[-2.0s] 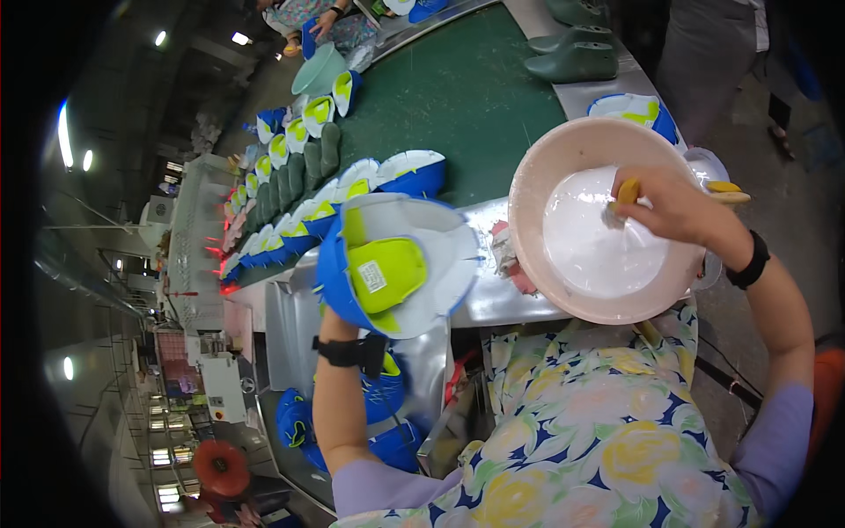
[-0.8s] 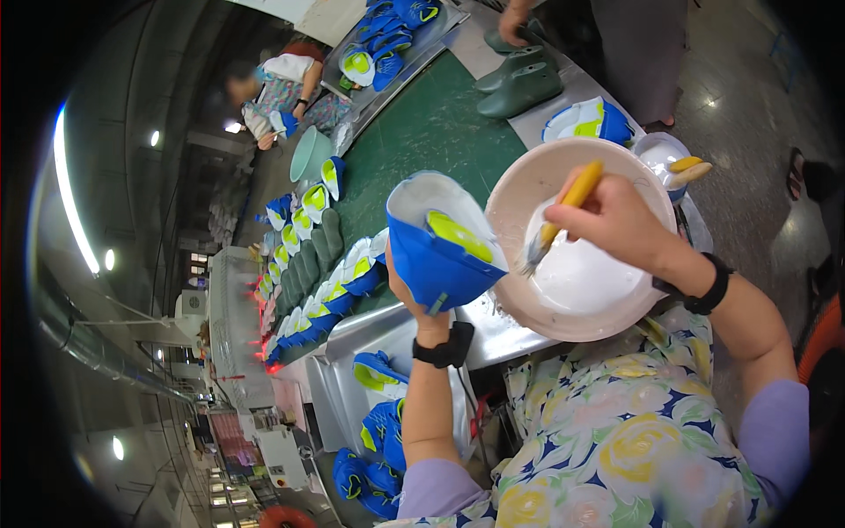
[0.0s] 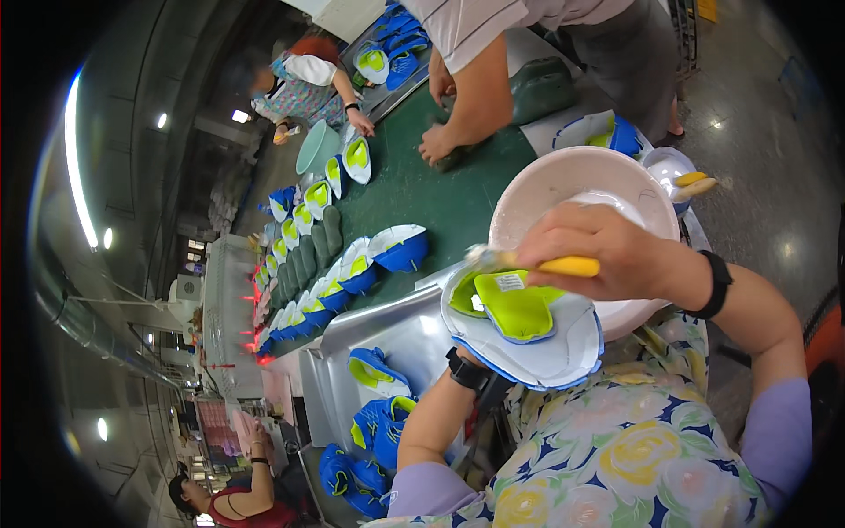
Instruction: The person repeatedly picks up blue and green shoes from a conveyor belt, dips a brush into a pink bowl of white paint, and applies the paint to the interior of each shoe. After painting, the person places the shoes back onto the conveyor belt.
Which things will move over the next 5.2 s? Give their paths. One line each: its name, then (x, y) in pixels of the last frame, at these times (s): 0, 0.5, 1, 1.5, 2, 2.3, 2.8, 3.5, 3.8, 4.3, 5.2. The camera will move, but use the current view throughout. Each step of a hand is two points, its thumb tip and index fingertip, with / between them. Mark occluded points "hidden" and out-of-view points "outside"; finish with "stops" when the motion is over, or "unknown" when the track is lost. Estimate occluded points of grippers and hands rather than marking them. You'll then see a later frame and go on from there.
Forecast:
yellow-handled brush: (531, 263) (544, 232) (537, 248) (574, 211) (627, 251) (640, 247) (628, 253) (552, 233) (558, 285) (565, 191) (574, 225)
blue and green shoe upper: (523, 321) (517, 310) (493, 301) (467, 255) (408, 237) stops
blue and green shoe upper: (399, 248) (399, 248) (399, 248) (399, 248) (382, 260) (359, 276) stops
blue and green shoe upper: (379, 374) (379, 374) (379, 374) (379, 374) (379, 374) (379, 374) (401, 372) (439, 342) (444, 341) (450, 293) (474, 234)
left hand: (494, 286)/(519, 261) (472, 293)/(495, 260) (445, 268)/(466, 252) (423, 256)/(430, 240) (432, 261)/(420, 249) (368, 293)/(358, 283) (378, 357)/(373, 360) (453, 381)/(438, 367) (445, 351)/(445, 332) (401, 262)/(428, 241) (450, 240)/(429, 215)
right hand: (534, 287)/(528, 271) (542, 248)/(541, 234) (544, 259)/(543, 248) (577, 209)/(586, 203) (633, 249)/(634, 241) (645, 244)/(646, 236) (633, 252)/(636, 246) (551, 239)/(563, 232) (562, 301)/(562, 287) (562, 205)/(568, 187) (564, 224)/(571, 228)

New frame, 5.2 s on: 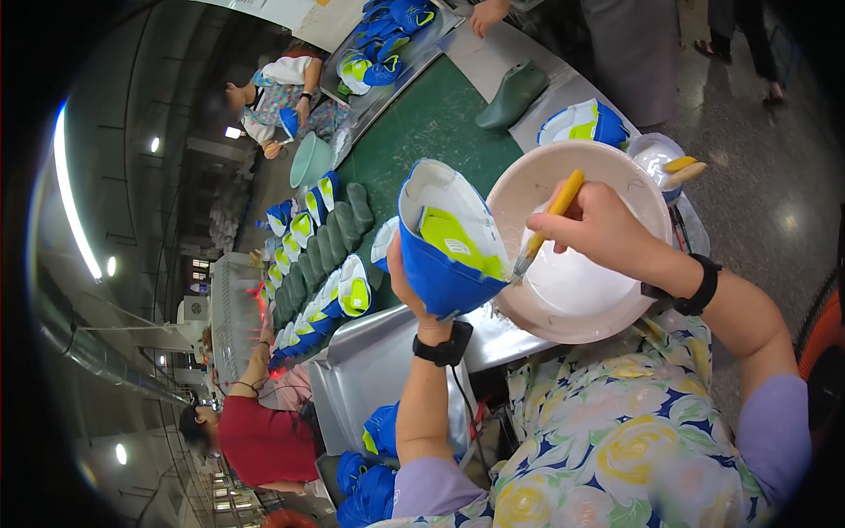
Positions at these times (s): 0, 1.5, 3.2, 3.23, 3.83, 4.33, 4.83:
yellow-handled brush: (548, 223) (539, 202) (622, 225) (624, 226) (626, 241) (656, 226) (538, 213)
blue and green shoe upper: (354, 286) (354, 286) (332, 302) (335, 296) (329, 301) stops
blue and green shoe upper: (452, 240) (487, 288) (447, 229) (447, 229) (424, 231) (377, 258) (377, 258)
blue and green shoe upper: hidden hidden (394, 432) (394, 432) (394, 432) (394, 432) (409, 401)
left hand: (428, 249)/(405, 226) (428, 279)/(442, 249) (350, 294)/(358, 303) (351, 290)/(357, 299) (426, 233)/(415, 249) (376, 287)/(361, 281) (404, 387)/(399, 371)
right hand: (536, 224)/(546, 226) (545, 221)/(545, 202) (625, 218)/(631, 213) (626, 218)/(631, 214) (630, 238)/(635, 230) (661, 218)/(664, 214) (537, 217)/(551, 212)

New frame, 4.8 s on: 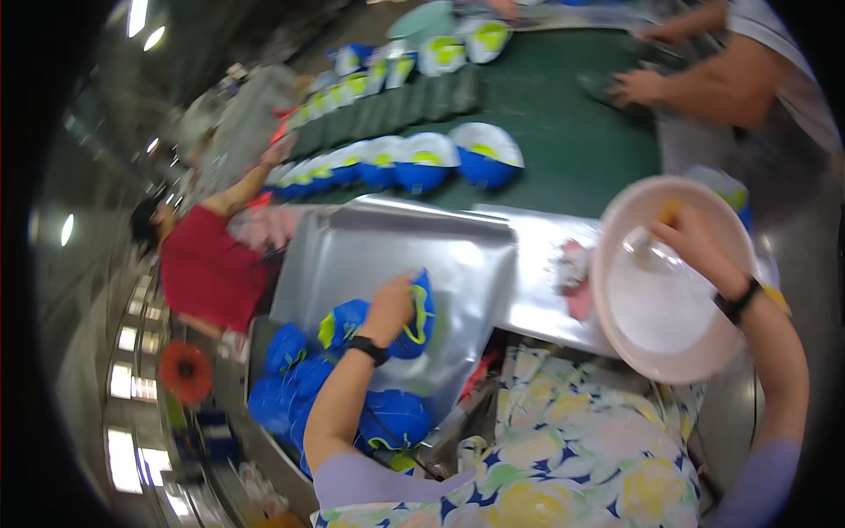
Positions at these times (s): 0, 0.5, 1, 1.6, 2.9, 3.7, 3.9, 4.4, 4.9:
yellow-handled brush: (654, 227) (706, 263) (722, 240) (736, 261) (712, 255) (696, 252) (696, 272) (708, 307) (701, 316)
blue and green shoe upper: (407, 317) (551, 242) (661, 234) (642, 250) (672, 318) (651, 281) (577, 196) (486, 152) (494, 156)
blue and green shoe upper: (343, 325) (343, 325) (343, 325) (343, 325) (343, 325) (343, 325) (343, 325) (343, 325) (357, 336)
left hand: (403, 296)/(407, 276) (510, 219)/(520, 209) (587, 206)/(587, 193) (549, 184)/(572, 176) (591, 229)/(616, 232) (546, 194)/(584, 197) (521, 190)/(529, 173) (473, 174)/(466, 160) (371, 329)/(345, 298)
right hand: (654, 230)/(661, 234) (699, 274)/(705, 263) (723, 236)/(723, 245) (731, 270)/(737, 258) (701, 263)/(708, 252) (693, 253)/(704, 254) (701, 266)/(703, 271) (717, 302)/(720, 305) (710, 308)/(713, 308)

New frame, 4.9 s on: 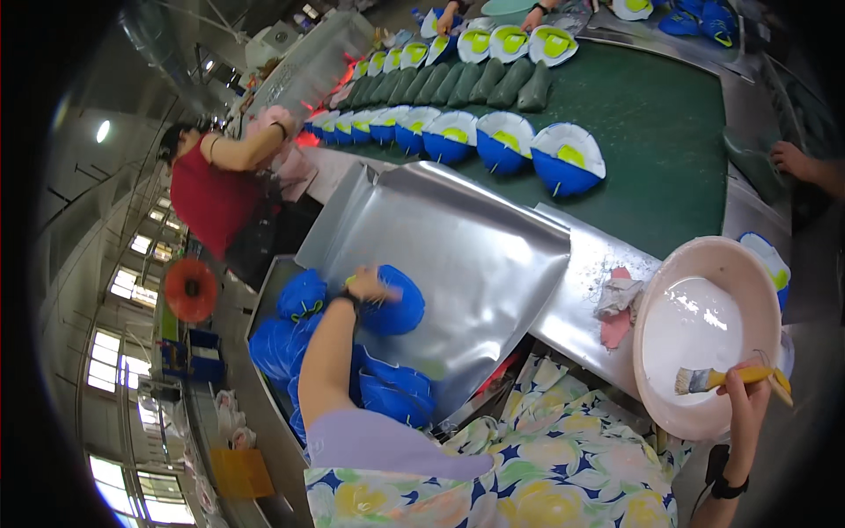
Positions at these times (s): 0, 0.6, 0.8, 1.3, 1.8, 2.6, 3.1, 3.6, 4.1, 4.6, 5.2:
yellow-handled brush: (722, 379) (727, 370) (726, 321) (719, 345) (775, 318) (752, 334) (722, 340) (734, 335) (742, 344) (727, 328) (726, 371)
blue and green shoe upper: (388, 300) (525, 297) (544, 314) (607, 273) (660, 289) (743, 318) (742, 430) (731, 381) (721, 361) (684, 285) (581, 153)
left hand: (399, 295)/(380, 256) (473, 290)/(497, 274) (489, 306)/(514, 300) (504, 192)/(525, 186) unknown
right hand: (733, 374)/(733, 375) (731, 368)/(733, 370) (725, 323)/(730, 327) (707, 354)/(716, 347) (772, 318)/(776, 316) (754, 339)/(756, 332) (709, 349)/(723, 338) (731, 340)/(737, 330) (732, 352)/(743, 343) (729, 328)/(733, 333) (732, 371)/(736, 370)

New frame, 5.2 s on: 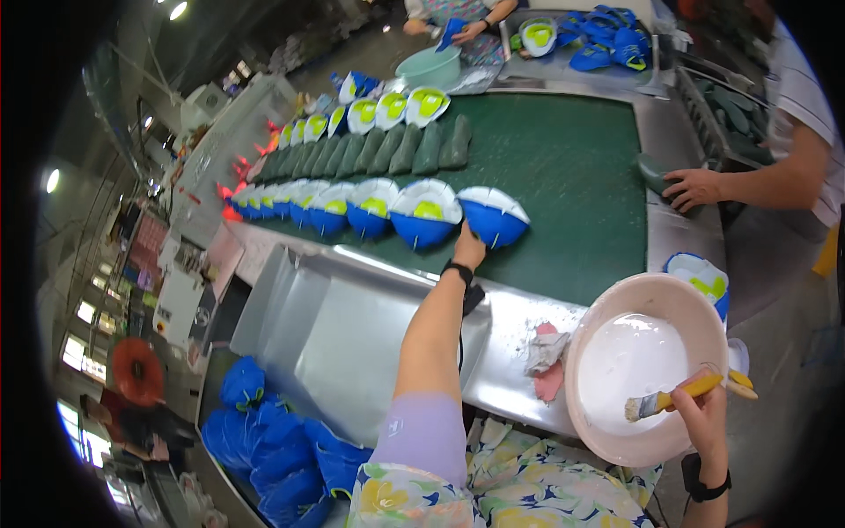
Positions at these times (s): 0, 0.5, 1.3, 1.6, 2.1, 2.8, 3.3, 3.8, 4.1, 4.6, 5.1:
yellow-handled brush: (673, 396) (684, 390) (666, 403) (664, 352) (626, 385) (685, 335) (669, 347) (662, 371) (698, 374) (648, 356) (682, 353)
blue and green shoe upper: (494, 216) (482, 230) stops
blue and green shoe upper: hidden hidden (383, 410) (417, 374) (405, 332) (560, 342) (582, 320) (563, 293) (555, 368) (562, 387) (561, 364)
blue and green shoe upper: hidden hidden (385, 433) (429, 397) (462, 352) stops
left hand: (492, 233)/(479, 216) (298, 313)/(285, 294) (390, 406)/(386, 377) (425, 361)/(437, 345) (392, 328)/(404, 299) (557, 326)/(567, 298) (585, 323)/(592, 298) (546, 296)/(544, 264) (562, 342)/(578, 316) (566, 387)/(587, 354) (558, 343)/(565, 319)
right hand: (679, 395)/(685, 393) (697, 379)/(692, 381) (670, 402)/(672, 397) (656, 358)/(664, 352) (622, 404)/(625, 389) (677, 350)/(686, 337) (670, 345)/(666, 345) (660, 372)/(654, 363) (681, 388)/(694, 377) (642, 374)/(655, 363) (671, 367)/(680, 352)

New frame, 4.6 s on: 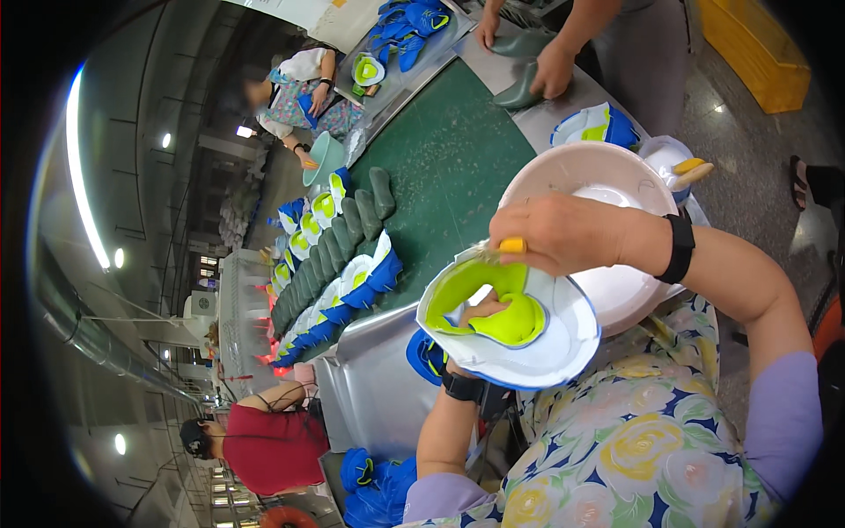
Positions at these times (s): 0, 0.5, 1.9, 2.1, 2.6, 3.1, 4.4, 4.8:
yellow-handled brush: (499, 247) (541, 212) (575, 208) (540, 244) (582, 202) (563, 175) (531, 233) (569, 223)
blue and green shoe upper: (508, 317) (509, 299) (399, 251) stops
blue and green shoe upper: (425, 355) (425, 355) (425, 355) (422, 341) (407, 310) (481, 234) (542, 284) (530, 279)
left hand: (501, 316)/(505, 278) (478, 288)/(478, 266) (397, 295)/(393, 283) (442, 337)/(432, 318) (408, 315)/(404, 293) (467, 250)/(471, 227) (491, 309)/(518, 255) (477, 285)/(500, 247)
right hand: (513, 263)/(512, 246) (540, 232)/(539, 213) (570, 211)/(581, 207) (541, 254)/(548, 243) (583, 212)/(585, 200) (553, 184)/(570, 172) (537, 248)/(534, 234) (569, 231)/(568, 216)

